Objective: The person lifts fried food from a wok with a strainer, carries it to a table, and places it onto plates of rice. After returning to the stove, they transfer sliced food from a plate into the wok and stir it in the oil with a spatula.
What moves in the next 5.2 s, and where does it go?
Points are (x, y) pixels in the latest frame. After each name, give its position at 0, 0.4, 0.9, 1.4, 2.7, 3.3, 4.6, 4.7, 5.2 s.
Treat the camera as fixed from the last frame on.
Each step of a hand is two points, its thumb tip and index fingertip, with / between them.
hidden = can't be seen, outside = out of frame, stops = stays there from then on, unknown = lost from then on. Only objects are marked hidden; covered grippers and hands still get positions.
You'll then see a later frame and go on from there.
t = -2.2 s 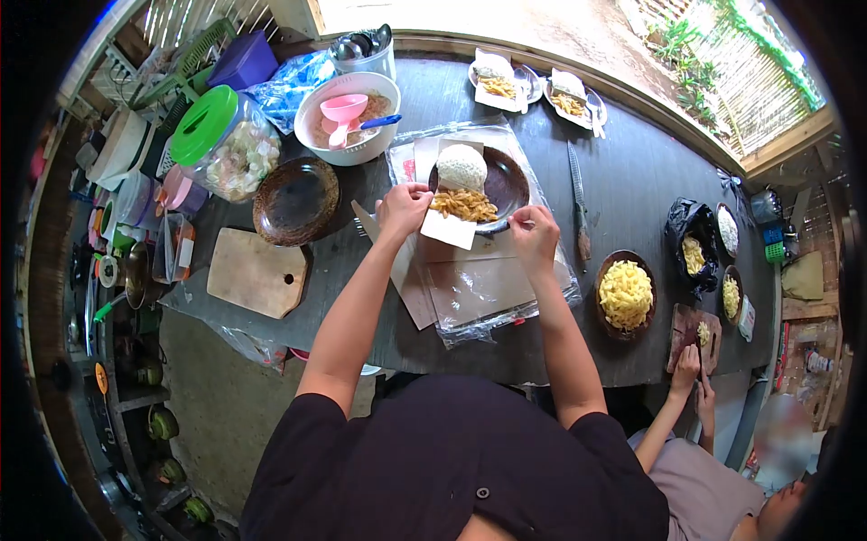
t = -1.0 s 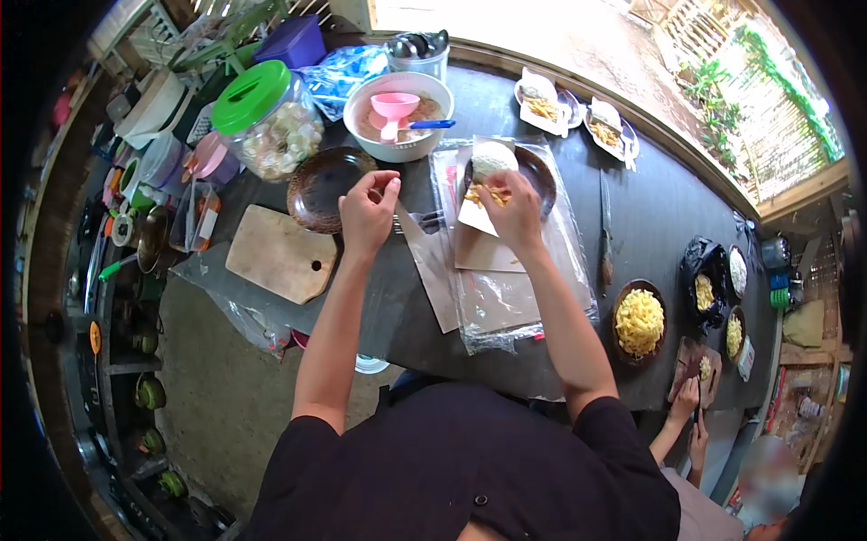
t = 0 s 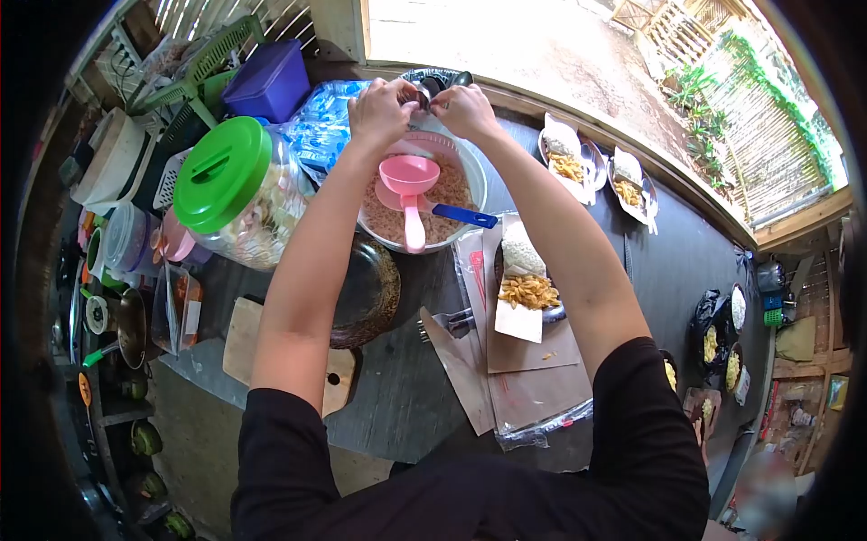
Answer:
dark plate with rice and fried food on paper: (532, 277) (532, 277) (532, 277) (532, 277) (532, 277) (532, 277) (624, 265) (642, 260) (685, 247)
metal spoon: hidden (439, 88) (609, 326) (631, 463) (630, 312) (713, 324) stops
metal fork: hidden (465, 75) (671, 357) (637, 474) (641, 313) (719, 328) stops
left hand: (415, 101)/(410, 87) (432, 66)/(423, 63) (530, 152)/(535, 151) (546, 313)/(558, 303) (493, 270)/(483, 247) (480, 268)/(475, 246) (596, 258)/(594, 243) (620, 250)/(614, 237) (675, 238)/(668, 237)
right hand: (435, 106)/(434, 101) (462, 64)/(463, 65) (569, 218)/(578, 200) (546, 358)/(551, 329) (576, 292)/(581, 279) (589, 288)/(593, 277) (647, 286)/(649, 274) (663, 284)/(664, 273) (693, 268)/(696, 261)

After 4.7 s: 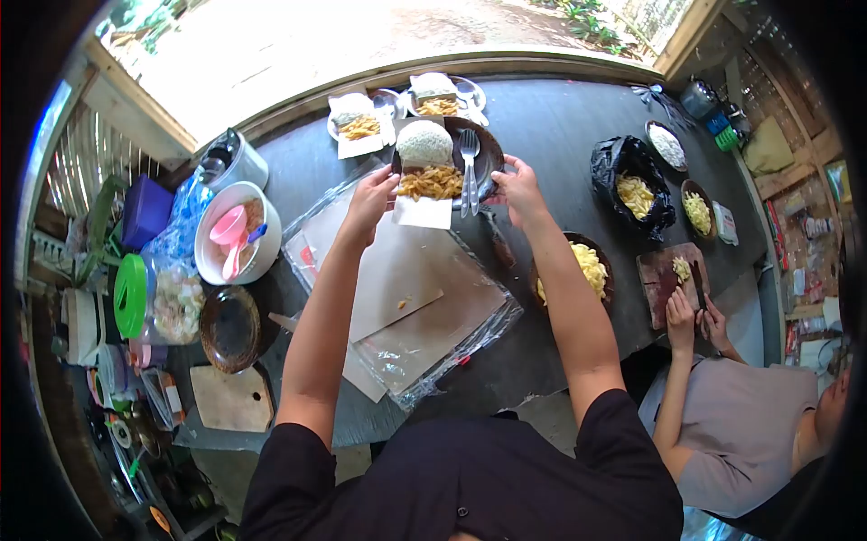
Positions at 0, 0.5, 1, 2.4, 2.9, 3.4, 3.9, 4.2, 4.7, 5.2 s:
dark plate with rice and fried food on paper: (446, 162) (522, 116) (527, 106) (511, 104) (511, 104) hidden hidden hidden hidden hidden
left hand: (398, 172)/(400, 162) (491, 115)/(492, 119) (513, 104)/(515, 109) (303, 504)/(293, 495) outside outside outside outside (182, 514)/(183, 512) (139, 490)/(141, 488)
right hand: (492, 169)/(497, 156) (555, 131)/(561, 122) (560, 114)/(563, 109) (344, 398)/(337, 391) (436, 447)/(439, 446) (323, 489)/(323, 486) (236, 479)/(236, 475) (220, 484)/(221, 482) (188, 453)/(191, 454) (131, 430)/(134, 430)

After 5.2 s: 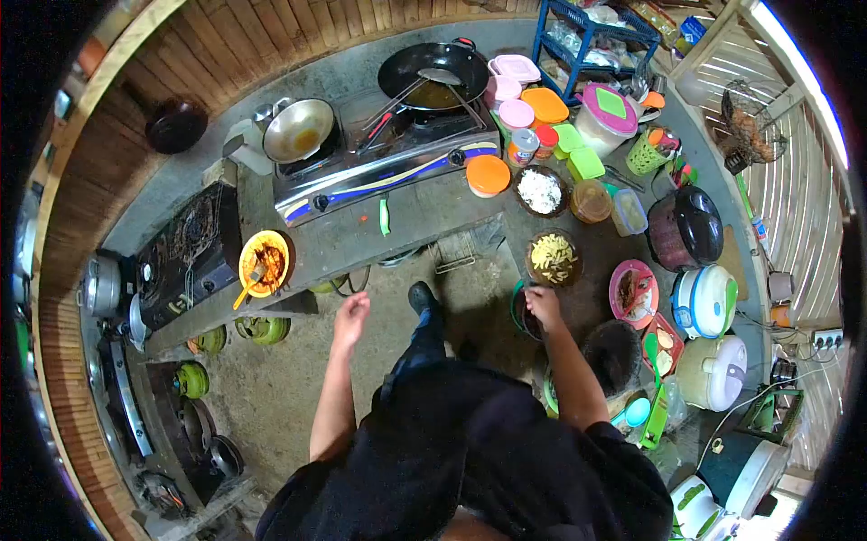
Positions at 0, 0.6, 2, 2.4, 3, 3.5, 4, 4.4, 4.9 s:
left hand: (367, 299)/(366, 292) (358, 144)/(351, 146) (366, 135)/(372, 144) (366, 136)/(371, 146) (366, 136)/(372, 144) (366, 134)/(371, 144) (360, 150)/(365, 158) (476, 227)/(475, 230) (526, 258)/(519, 250)
right hand: (526, 289)/(525, 293) (466, 162)/(469, 158) (462, 157)/(463, 156) (459, 165)/(463, 161) (458, 162)/(462, 159) (459, 164)/(465, 157) (487, 188)/(490, 182) (557, 258)/(561, 253) (572, 274)/(575, 268)

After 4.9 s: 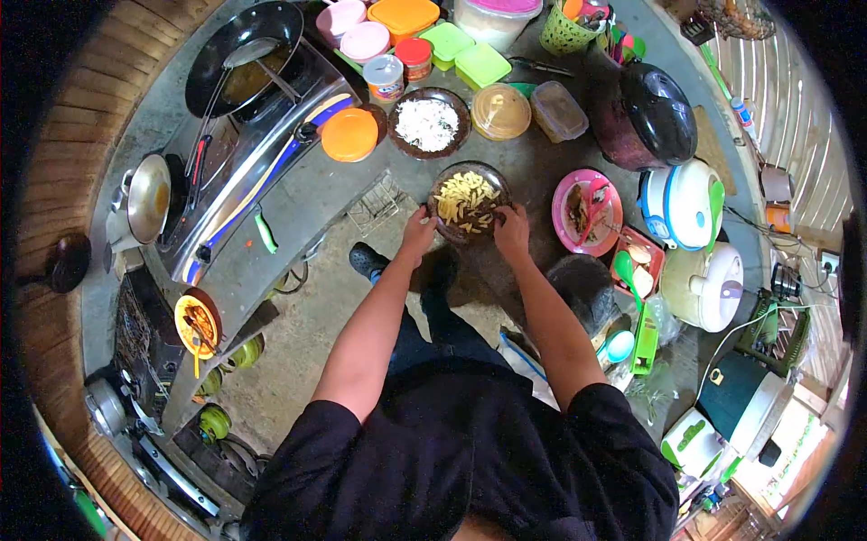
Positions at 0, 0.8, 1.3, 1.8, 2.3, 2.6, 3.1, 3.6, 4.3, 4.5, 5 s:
brown glass plate: (469, 202) (312, 173) (180, 152) (137, 133) (139, 111) (145, 97) (136, 111) (140, 111) (141, 100) (147, 95) (152, 94)
pale yellow food slices: (466, 200) (298, 170) (154, 161) (118, 142) (134, 112) (142, 96) (175, 64) (188, 96) stops
left hand: (434, 214)/(426, 203) (289, 227)/(258, 195) (170, 200)/(159, 175) (130, 171)/(127, 154) (130, 144)/(129, 132) (132, 132)/(132, 124) (129, 139)/(124, 139) (133, 141)/(128, 141) (132, 132)/(129, 127) (135, 130)/(131, 124) (139, 126)/(137, 118)
right hand: (498, 216)/(499, 207) (383, 188)/(378, 146) (175, 146)/(158, 125) (143, 147)/(122, 138) (156, 107)/(149, 109) (157, 92)/(160, 83) (187, 64)/(192, 59) (238, 64)/(242, 58) (168, 90)/(156, 78) (156, 83)/(149, 73) (157, 111)/(147, 96)

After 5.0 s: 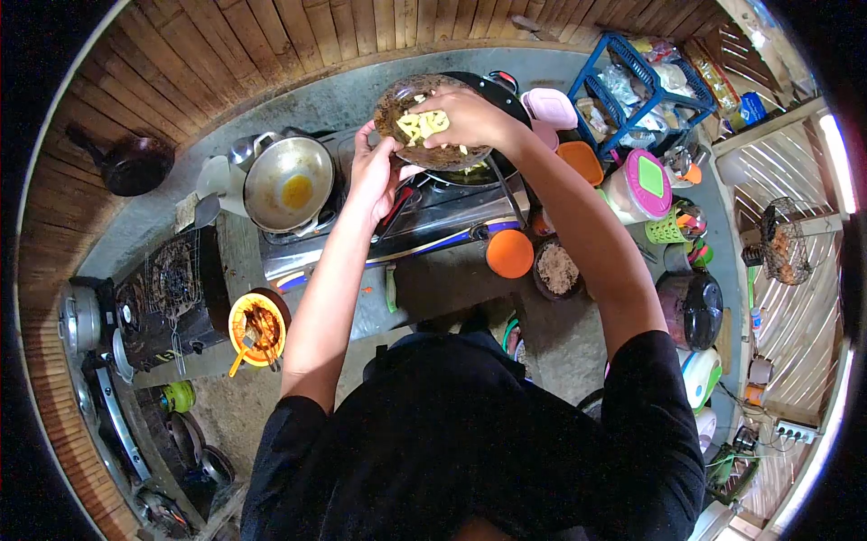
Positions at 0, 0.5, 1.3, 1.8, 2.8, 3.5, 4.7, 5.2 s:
brown glass plate: (433, 122) (421, 124) (390, 123) (393, 122) (426, 122) (438, 124) (433, 113) (430, 117)
left hand: (399, 139)/(382, 119) (388, 143)/(368, 125) (360, 147)/(343, 131) (363, 146)/(345, 128) (391, 142)/(373, 122) (403, 141)/(387, 120) stops
right hand: (426, 143)/(413, 111) (441, 114)/(437, 103) (484, 140)/(482, 132) (481, 132)/(476, 126) (459, 110)/(442, 100) (420, 150)/(411, 139) (434, 136)/(425, 125) (435, 118)/(433, 110)

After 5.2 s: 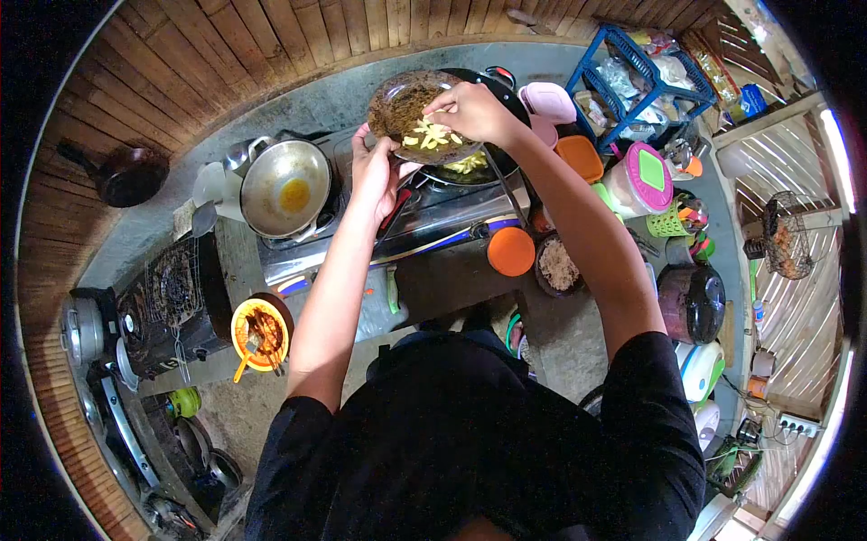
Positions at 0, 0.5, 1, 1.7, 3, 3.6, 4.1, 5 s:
brown glass plate: (425, 118) (422, 112) (402, 112) (428, 90) (528, 237) (555, 349) (568, 336) (568, 336)
left hand: (398, 138)/(378, 120) (394, 132)/(374, 113) (377, 133)/(355, 118) (412, 111)/(384, 89) (506, 273)/(490, 233) (544, 362)/(548, 345) (556, 348)/(550, 324) (379, 230)/(374, 205)
right hand: (431, 119)/(429, 110) (435, 124)/(428, 113) (474, 127)/(473, 126) (440, 123)/(438, 118) (580, 276)/(584, 257) (576, 375)/(581, 366) (583, 364)/(589, 357) (516, 212)/(521, 190)

